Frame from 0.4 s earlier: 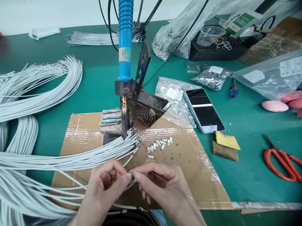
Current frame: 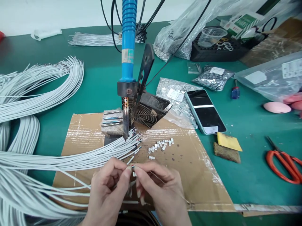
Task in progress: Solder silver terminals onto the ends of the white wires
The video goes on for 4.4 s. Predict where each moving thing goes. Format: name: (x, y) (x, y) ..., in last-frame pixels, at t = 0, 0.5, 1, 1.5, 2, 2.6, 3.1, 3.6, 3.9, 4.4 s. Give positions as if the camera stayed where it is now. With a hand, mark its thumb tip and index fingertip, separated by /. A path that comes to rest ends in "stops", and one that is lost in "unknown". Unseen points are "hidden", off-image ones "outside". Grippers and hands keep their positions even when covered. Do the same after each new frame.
white wire: (120, 176) (119, 176) (117, 178) (119, 180) (114, 176) (117, 179) (114, 178) (116, 181) (124, 177) (123, 172)
small silver terminal: (133, 169) (133, 169) (138, 171) (136, 173) (141, 170) (135, 170) (131, 169) (130, 171) (132, 173) (150, 167)
thin solder wire: (163, 183) (143, 166) (169, 184) (165, 187) (169, 179) (164, 187) (160, 184) (153, 186) (142, 172) (174, 180)
left hand: (137, 165)/(130, 180) (137, 166)/(130, 172) (136, 170)/(130, 174) (131, 172)/(131, 178) (131, 168)/(124, 170) (128, 170)/(128, 175) (124, 168)/(124, 173) (128, 166)/(125, 175) (129, 167)/(126, 178) (131, 164)/(122, 173)
right hand: (131, 167)/(130, 174) (139, 173)/(127, 171) (139, 169)/(131, 170) (138, 171)/(132, 179) (143, 165)/(137, 163) (140, 169)/(135, 173) (131, 169)/(126, 171) (130, 169)/(124, 172) (142, 180)/(129, 175) (153, 164)/(149, 161)

